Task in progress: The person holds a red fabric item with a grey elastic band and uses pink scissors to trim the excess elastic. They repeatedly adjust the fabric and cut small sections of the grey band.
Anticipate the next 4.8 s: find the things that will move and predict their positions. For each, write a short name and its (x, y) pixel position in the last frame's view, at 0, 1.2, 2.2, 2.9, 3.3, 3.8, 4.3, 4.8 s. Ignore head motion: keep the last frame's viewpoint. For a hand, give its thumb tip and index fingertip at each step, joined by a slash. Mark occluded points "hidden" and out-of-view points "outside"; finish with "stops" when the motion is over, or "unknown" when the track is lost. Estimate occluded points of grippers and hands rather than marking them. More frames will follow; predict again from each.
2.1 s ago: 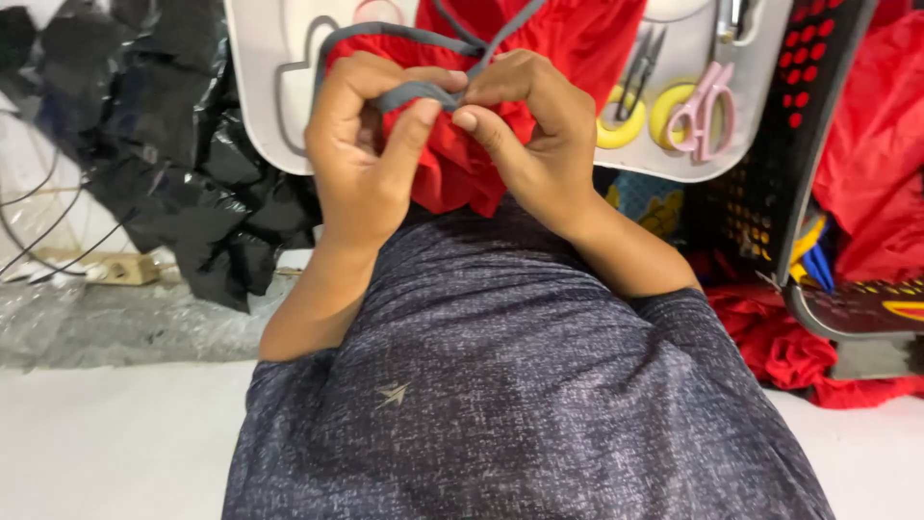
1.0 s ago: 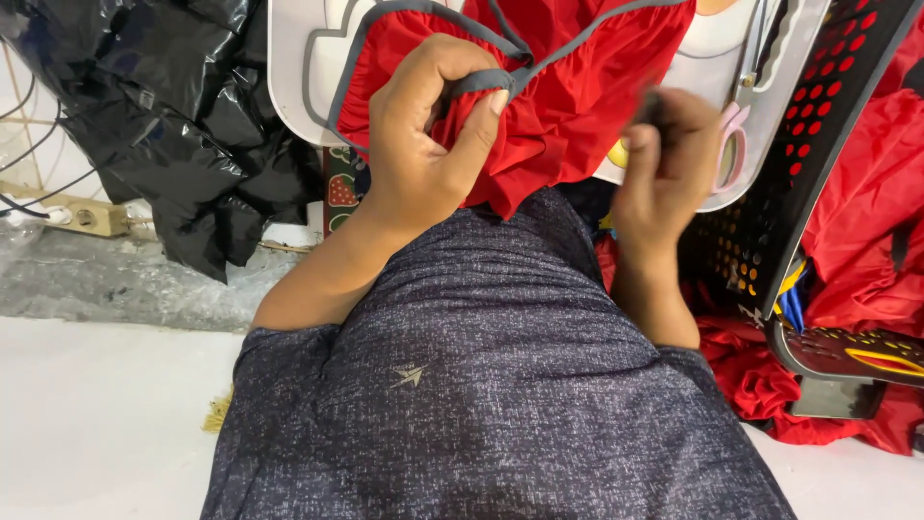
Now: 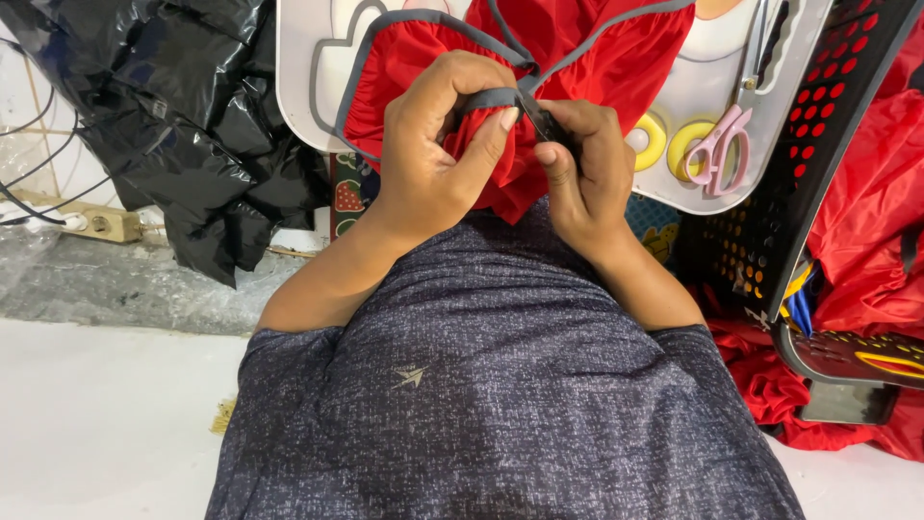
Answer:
red fabric item with grey elastic trim: (517, 98) (509, 107) (489, 108) (494, 108) (491, 107) (489, 111) (484, 103) (484, 105)
pink-handled scissors: (739, 110) (733, 116) (783, 113) (581, 147) (560, 166) (566, 168) (585, 173) (594, 177)
black thread snips: (549, 126) (642, 119) stops
left hand: (512, 115)/(509, 100) (496, 108)/(484, 95) (488, 108)/(465, 95) (491, 114)/(471, 113) (492, 119)/(472, 115) (481, 112)/(465, 117) (476, 107)/(469, 124) (477, 115)/(476, 132)
right hand: (535, 143)/(546, 106) (698, 133)/(732, 117) (745, 176)/(756, 161) (535, 231)/(582, 184) (524, 234)/(570, 197) (537, 227)/(580, 205) (561, 256)/(604, 205) (573, 245)/(619, 210)

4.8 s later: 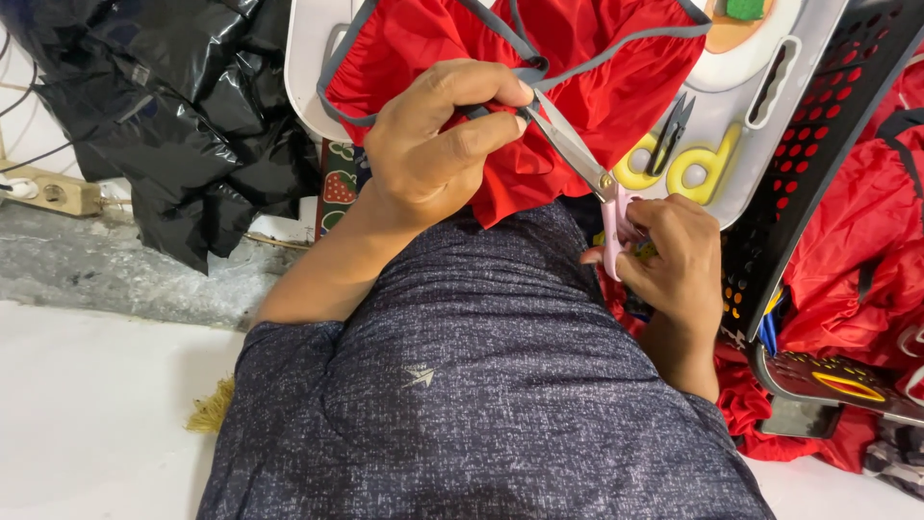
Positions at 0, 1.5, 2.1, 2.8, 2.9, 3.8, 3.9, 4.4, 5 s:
pink-handled scissors: (608, 186) (590, 177) (607, 179) (713, 138) (744, 126) (601, 171) (593, 169) (583, 174) (582, 181)
left hand: (521, 110)/(521, 128) (522, 118)/(522, 132) (525, 110)/(524, 124) (518, 99)/(509, 69) (518, 96)/(509, 64) (530, 105)/(514, 97) (530, 109)/(512, 98) (527, 111)/(510, 110) (526, 108)/(503, 117)
right hand: (577, 250)/(626, 221) (556, 242)/(608, 213) (552, 251)/(618, 203) (633, 174)/(681, 161) (675, 168)/(718, 154) (551, 234)/(606, 198) (549, 230)/(602, 199) (544, 231)/(594, 208) (540, 242)/(587, 215)

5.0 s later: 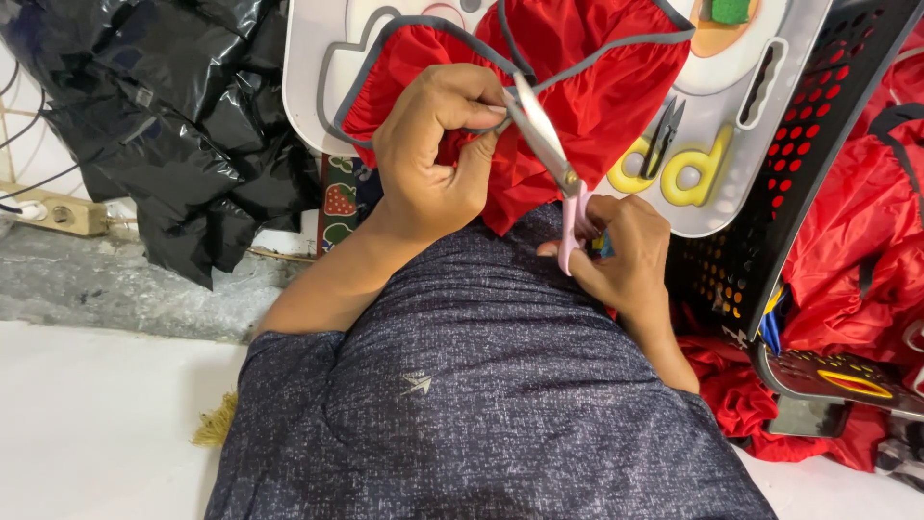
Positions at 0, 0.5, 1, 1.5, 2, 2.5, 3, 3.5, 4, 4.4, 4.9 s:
red fabric item with grey elastic trim: (517, 113) (517, 113) (519, 112) (524, 109) (530, 115) (538, 126) (527, 126) (535, 110) (522, 101) (533, 93) (531, 99)
pink-handled scissors: (572, 183) (572, 182) (568, 189) (719, 138) (723, 151) (744, 167) stops
left hand: (513, 115)/(491, 124) (511, 117)/(491, 126) (510, 123)/(497, 129) (509, 106)/(495, 92) (525, 94)/(520, 73) (533, 120)/(546, 107) (516, 42)/(518, 26) (509, 33)/(499, 46) (510, 52)/(516, 37) (478, 27)/(484, 52) (430, 27)/(465, 36)
right hand: (537, 245)/(582, 217) (542, 227)/(586, 213) (535, 246)/(581, 225) (654, 187)/(691, 173) (697, 201)/(718, 204) (647, 151)/(678, 119) (588, 17)/(579, 20) (623, 15)/(607, 37) (524, 65)/(564, 16) (603, 23)/(616, 70) (609, 51)/(630, 98)

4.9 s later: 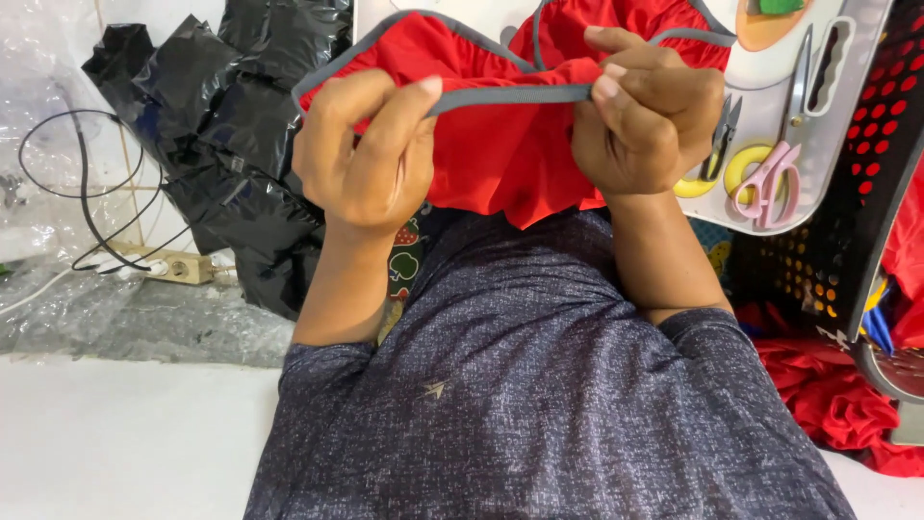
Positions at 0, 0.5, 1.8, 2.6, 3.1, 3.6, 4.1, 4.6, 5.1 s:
red fabric item with grey elastic trim: (511, 118) (507, 129) (515, 131) (530, 129) (529, 131) (531, 132) (526, 134) (523, 143) (528, 129)
left hand: (413, 77)/(432, 80) (414, 98)/(431, 103) (412, 82)/(408, 108) (504, 91)/(504, 92) (498, 105)/(503, 100) (491, 106)/(478, 110) (466, 101)/(466, 114) (487, 119)/(500, 99) (453, 123)/(446, 159)
right hand: (583, 59)/(606, 98) (548, 33)/(524, 37) (645, 24)/(664, 9) (606, 46)/(608, 35) (568, 45)/(585, 54) (554, 78)/(569, 65) (558, 75)/(565, 65) (516, 102)/(539, 100) (645, 101)/(645, 147)

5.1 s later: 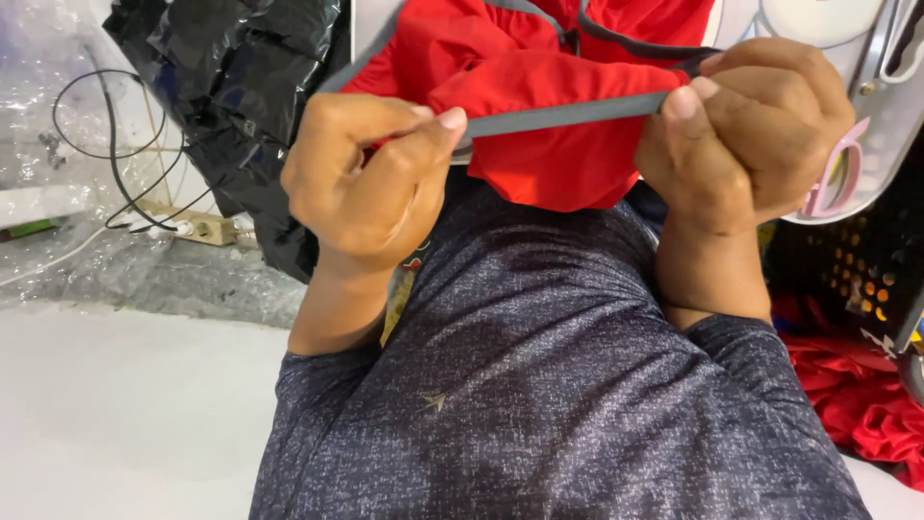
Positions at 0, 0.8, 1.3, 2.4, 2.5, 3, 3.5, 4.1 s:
red fabric item with grey elastic trim: (541, 98) (570, 105) (571, 107) (567, 113) stops
left hand: (461, 93)/(451, 132) (447, 122)/(437, 131) (500, 126)/(500, 111) (485, 110)/(485, 117) (496, 107)/(492, 115) (492, 115)/(485, 118) (534, 100)/(480, 122) (470, 105)/(483, 122)
right hand: (677, 65)/(672, 119) (712, 26)/(703, 24) (626, 69)/(624, 1) (625, 70)/(627, 82) (617, 76)/(621, 91) (649, 39)/(637, 50) (655, 51)/(655, 55) (667, 47)/(662, 59)

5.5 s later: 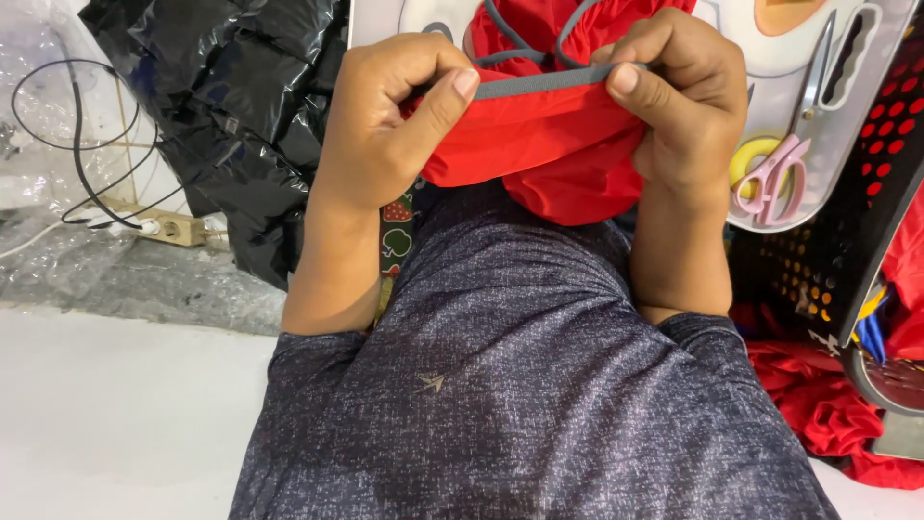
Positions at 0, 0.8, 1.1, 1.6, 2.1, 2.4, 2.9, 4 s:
red fabric item with grey elastic trim: (549, 116) (552, 123) (559, 120) (578, 104) (671, 83) (639, 79) (621, 64) (601, 58)
left hand: (472, 83)/(467, 110) (520, 119)/(486, 118) (511, 106)/(492, 113) (515, 96)/(499, 95) outside outside outside outside
right hand: (617, 76)/(627, 73) (595, 94)/(594, 99) (610, 74)/(609, 79) (623, 59)/(624, 63) outside outside outside outside

